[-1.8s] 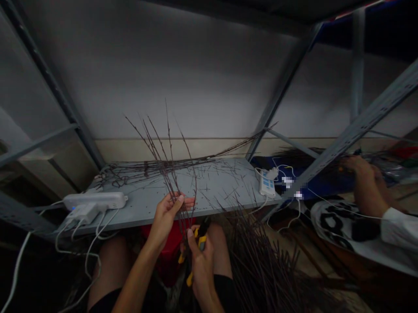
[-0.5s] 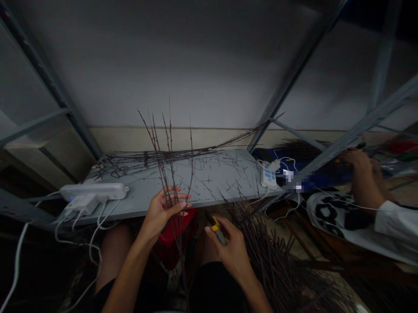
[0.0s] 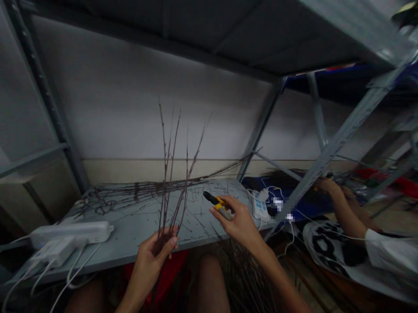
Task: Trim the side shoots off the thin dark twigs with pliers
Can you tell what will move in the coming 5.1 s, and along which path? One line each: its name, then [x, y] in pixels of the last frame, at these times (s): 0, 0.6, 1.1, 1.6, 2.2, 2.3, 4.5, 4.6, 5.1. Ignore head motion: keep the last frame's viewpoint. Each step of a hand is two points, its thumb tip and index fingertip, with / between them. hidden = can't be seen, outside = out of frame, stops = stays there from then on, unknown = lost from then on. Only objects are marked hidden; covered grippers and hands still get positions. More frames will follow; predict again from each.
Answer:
thin dark branching twig: [167, 224] [183, 227] [176, 209] [180, 211] [172, 213] [171, 213] hidden [153, 224] [149, 227]
yellow-handled cutting pliers: [219, 204] [206, 197] [229, 187] [240, 181] [243, 186] [244, 186] [213, 157] [206, 156] [170, 249]
left hand: [178, 238]/[177, 230] [199, 232]/[198, 236] [188, 215]/[187, 210] [187, 221]/[187, 215] [178, 222]/[180, 218] [178, 223]/[179, 219] unknown
right hand: [212, 209]/[215, 200] [195, 199]/[196, 202] [220, 189]/[220, 190] [234, 184]/[232, 184] [235, 191]/[236, 188] [234, 190]/[236, 188] [207, 160]/[212, 166] [203, 159]/[208, 164] [155, 261]/[162, 255]

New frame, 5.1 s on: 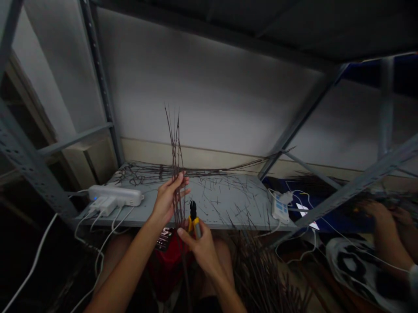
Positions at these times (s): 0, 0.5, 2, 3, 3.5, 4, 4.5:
thin dark branching twig: [179, 200] [197, 225] [197, 238] [209, 239] [209, 235] [211, 220] [211, 218]
yellow-handled cutting pliers: [194, 222] [213, 231] [214, 242] [227, 239] [237, 224] [231, 209] [234, 214]
left hand: [184, 177]/[186, 174] [203, 220]/[202, 216] [200, 234]/[198, 230] [215, 239]/[212, 235] [213, 236]/[210, 233] [215, 228]/[211, 231] [214, 210]/[213, 210]
right hand: [183, 227]/[187, 225] [200, 231]/[201, 228] [202, 247]/[204, 243] [223, 247]/[226, 231] [223, 227]/[227, 227] [218, 213]/[222, 212] [220, 217]/[224, 216]

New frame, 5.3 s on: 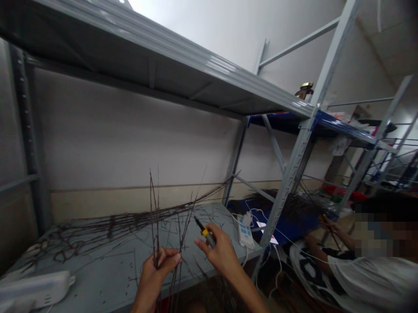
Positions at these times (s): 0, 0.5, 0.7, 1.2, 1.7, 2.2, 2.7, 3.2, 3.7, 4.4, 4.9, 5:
thin dark branching twig: [167, 265] [169, 264] [168, 265] [164, 266] [163, 268] [162, 274] [146, 312] outside outside [169, 306] stops
yellow-handled cutting pliers: [206, 233] [210, 205] [209, 203] [206, 204] [207, 202] [202, 203] [184, 285] outside outside outside outside outside
left hand: [179, 255]/[164, 266] [179, 254]/[163, 267] [178, 254]/[164, 266] [176, 254]/[159, 268] [174, 256]/[158, 269] [175, 260]/[162, 269] [154, 286]/[155, 266] [162, 312]/[156, 289] outside [171, 306]/[173, 299] [172, 301]/[176, 303] [172, 301]/[176, 304]
right hand: [196, 241]/[201, 232] [203, 214]/[208, 210] [202, 212]/[207, 210] [198, 214]/[204, 212] [199, 212]/[205, 210] [199, 208]/[200, 208] [170, 296]/[177, 296] outside outside outside outside outside

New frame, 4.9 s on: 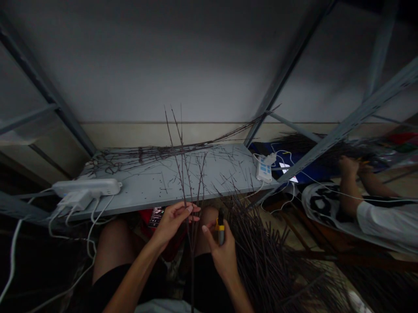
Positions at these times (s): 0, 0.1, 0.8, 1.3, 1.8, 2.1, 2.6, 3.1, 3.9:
thin dark branching twig: [191, 207] [192, 209] [194, 204] [193, 206] [194, 197] [190, 191] [194, 190] [192, 190] [191, 179]
yellow-handled cutting pliers: [221, 227] [222, 223] [212, 190] [216, 186] [214, 178] [215, 182] [223, 168] [225, 169] [225, 146]
left hand: [193, 207]/[196, 208] [193, 207]/[197, 209] [197, 210]/[199, 215] [197, 208]/[199, 214] [196, 204]/[199, 206] [197, 191]/[194, 191] [201, 190]/[201, 186] [199, 191]/[199, 187] [201, 178]/[202, 177]
right hand: [206, 227]/[211, 223] [208, 222]/[213, 218] [217, 194]/[210, 185] [216, 188]/[215, 188] [198, 185]/[205, 183] [200, 187]/[205, 186] [223, 176]/[227, 165] [232, 174]/[229, 169] [206, 154]/[213, 152]

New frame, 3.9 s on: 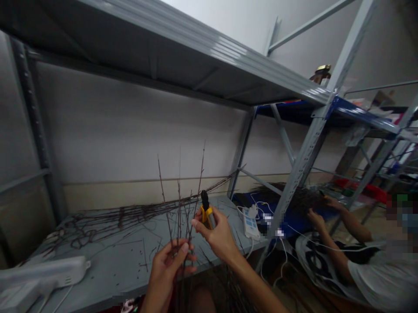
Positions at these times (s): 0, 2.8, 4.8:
yellow-handled cutting pliers: [207, 211] [218, 180] [214, 166]
right hand: [193, 220]/[198, 217] [215, 186]/[218, 176] [206, 177]/[212, 170]

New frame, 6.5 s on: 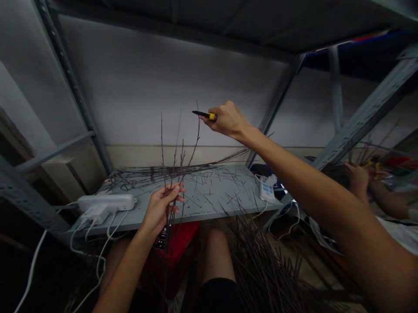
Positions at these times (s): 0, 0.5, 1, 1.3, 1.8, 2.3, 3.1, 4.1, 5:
thin dark branching twig: [172, 196] [175, 193] [177, 193] [171, 194] [172, 200] [155, 210] [181, 196] [195, 213] [192, 213]
yellow-handled cutting pliers: [211, 116] [203, 143] [204, 146] [209, 146] [213, 150] [206, 161] [198, 221] [210, 220] [207, 223]
left hand: [181, 187]/[182, 184] [184, 184]/[186, 183] [187, 158]/[188, 162] [187, 158]/[187, 162] [188, 162]/[188, 163] [186, 168]/[185, 169] [177, 151]/[181, 150] [188, 240]/[186, 240] [189, 223]/[181, 230]
right hand: [203, 122]/[210, 122] [201, 145]/[202, 148] [200, 147]/[201, 147] [206, 149]/[207, 147] [209, 152]/[211, 152] [200, 164]/[201, 167] [184, 223]/[186, 221] [195, 221]/[201, 218] [193, 226]/[201, 222]

